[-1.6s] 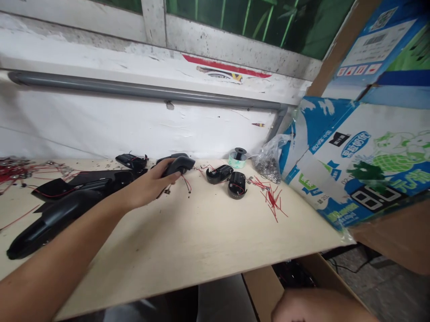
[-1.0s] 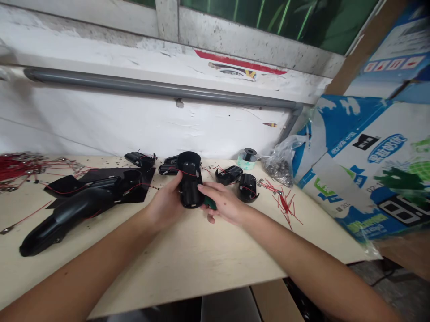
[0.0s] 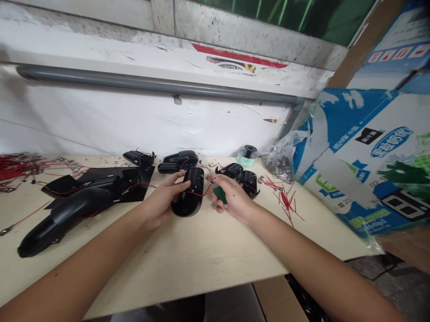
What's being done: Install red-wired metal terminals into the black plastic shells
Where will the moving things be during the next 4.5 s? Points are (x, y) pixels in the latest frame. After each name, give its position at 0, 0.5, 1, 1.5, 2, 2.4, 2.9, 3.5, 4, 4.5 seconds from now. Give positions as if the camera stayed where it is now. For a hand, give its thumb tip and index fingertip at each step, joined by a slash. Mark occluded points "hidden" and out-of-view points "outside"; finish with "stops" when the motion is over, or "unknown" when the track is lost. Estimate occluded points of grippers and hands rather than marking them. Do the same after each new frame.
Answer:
black plastic shell with red wires: (189, 192) (194, 204) (190, 206) (188, 209) (188, 211) (188, 211) (188, 211) (189, 209) (199, 208) (204, 212)
small green tool: (220, 194) (220, 187) (219, 187) (217, 182) (210, 185) (210, 193) (212, 194) (217, 186) hidden hidden
left hand: (195, 183)/(193, 173) (200, 191)/(200, 184) (204, 191)/(204, 190) (203, 190)/(200, 197) (205, 192)/(202, 200) (205, 193)/(201, 201) (205, 195)/(203, 201) (205, 192)/(202, 198) (202, 187)/(205, 189) (189, 192)/(211, 185)
right hand: (211, 176)/(207, 179) (204, 187)/(205, 182) (203, 188)/(203, 186) (209, 183)/(206, 178) (203, 185)/(212, 194) (201, 190)/(207, 201) (200, 190)/(206, 198) (209, 180)/(210, 186) (204, 184)/(209, 195) (207, 187)/(215, 197)

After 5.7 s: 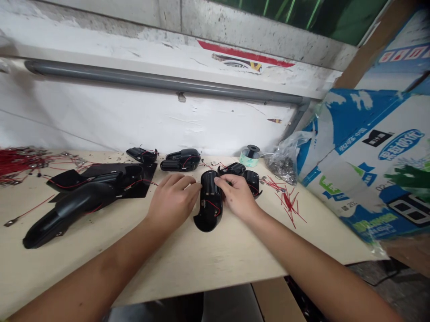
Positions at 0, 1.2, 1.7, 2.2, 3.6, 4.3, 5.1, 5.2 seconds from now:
left hand: (198, 189)/(200, 189) (204, 192)/(208, 196) (207, 195)/(207, 199) (208, 193)/(205, 197) (206, 193)/(206, 197) (204, 190)/(204, 195) (200, 195)/(205, 200) (201, 195)/(205, 199)

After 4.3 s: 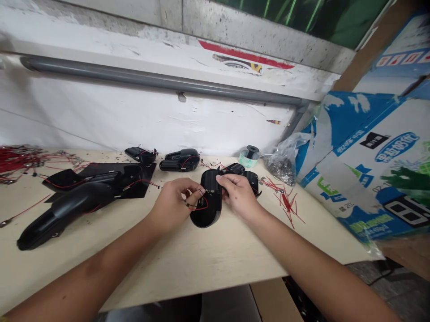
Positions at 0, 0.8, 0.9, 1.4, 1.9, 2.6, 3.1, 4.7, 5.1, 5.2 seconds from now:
black plastic shell with red wires: (208, 199) (207, 202) (207, 202) (209, 196) (203, 192) (206, 194) (206, 197) (201, 196) (200, 193) (199, 193)
small green tool: hidden hidden hidden hidden (222, 178) (209, 195) (210, 196) (223, 183) (224, 181) (226, 178)
left hand: (203, 191)/(204, 196) (200, 195)/(205, 200) (201, 195)/(205, 200) (205, 186)/(213, 186) (200, 185)/(205, 181) (204, 188)/(207, 182) (207, 188)/(209, 184) (205, 193)/(207, 184) (203, 190)/(204, 182) (201, 189)/(203, 181)
right hand: (215, 177)/(221, 191) (212, 179)/(219, 192) (212, 179)/(219, 191) (215, 176)/(218, 185) (216, 179)/(215, 175) (206, 189)/(206, 186) (204, 190)/(208, 189) (212, 181)/(212, 180) (215, 178)/(215, 177) (220, 175)/(219, 173)

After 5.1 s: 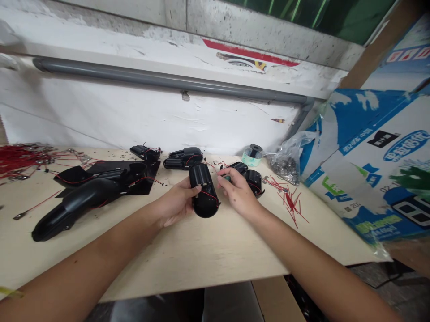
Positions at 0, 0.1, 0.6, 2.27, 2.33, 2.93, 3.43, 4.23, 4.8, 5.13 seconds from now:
black plastic shell with red wires: (203, 191) (202, 190) (188, 177) (202, 199) (202, 199) (205, 203) stops
small green tool: (227, 179) (229, 176) hidden (236, 172) (235, 177) (221, 186) (225, 176) (219, 178) (216, 181) (216, 180)
red-wired metal terminal: hidden hidden (213, 163) (220, 167) (219, 171) (206, 175) (205, 177) (210, 188) stops
left hand: (206, 187)/(207, 180) (204, 186)/(206, 179) (188, 174)/(188, 167) (201, 192)/(202, 180) (200, 192)/(201, 177) (210, 181)/(210, 176) (204, 179)/(206, 183) (207, 189)/(214, 197) (208, 190)/(209, 201) (208, 189)/(210, 199)
right hand: (218, 176)/(217, 175) (223, 173)/(222, 171) (216, 157)/(217, 156) (222, 169)/(222, 173) (221, 174)/(220, 179) (208, 183)/(204, 183) (218, 174)/(215, 173) (214, 177)/(215, 187) (210, 182)/(213, 190) (211, 181)/(216, 193)

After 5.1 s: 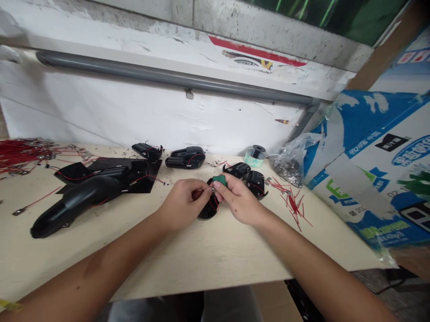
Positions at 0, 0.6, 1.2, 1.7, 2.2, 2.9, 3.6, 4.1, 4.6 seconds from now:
small green tool: (220, 181) (218, 181) (218, 181) (217, 182) (220, 180) (223, 177) (233, 173) (228, 183) (224, 185)
red-wired metal terminal: (212, 189) (212, 190) (211, 188) (211, 189) (213, 185) (213, 183) (210, 184) (209, 189) (202, 191)
left hand: (212, 189)/(213, 200) (211, 191)/(212, 201) (210, 189)/(210, 201) (211, 192)/(209, 204) (214, 189)/(215, 197) (216, 183)/(213, 187) (213, 184)/(208, 187) (211, 190)/(205, 192) (208, 189)/(208, 192)
right hand: (215, 181)/(219, 193) (213, 183)/(219, 193) (214, 182)/(220, 194) (211, 184)/(216, 193) (214, 180)/(220, 189) (217, 176)/(221, 191) (227, 171)/(222, 169) (216, 186)/(220, 182) (210, 185)/(213, 192)

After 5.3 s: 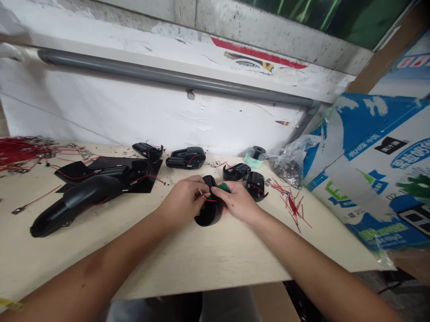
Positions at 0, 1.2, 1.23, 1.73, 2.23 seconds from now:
black plastic shell with red wires: (208, 202) (206, 194) (206, 194) (207, 196) (208, 198)
small green tool: (224, 189) (219, 191) (219, 191) (217, 194) (217, 198)
left hand: (205, 196)/(210, 201) (208, 185)/(210, 177) (209, 185)/(210, 177) (212, 188)/(212, 179) (213, 189)/(211, 182)
right hand: (210, 187)/(215, 196) (214, 183)/(216, 182) (214, 184)/(216, 183) (211, 186)/(217, 188) (211, 188)/(217, 190)

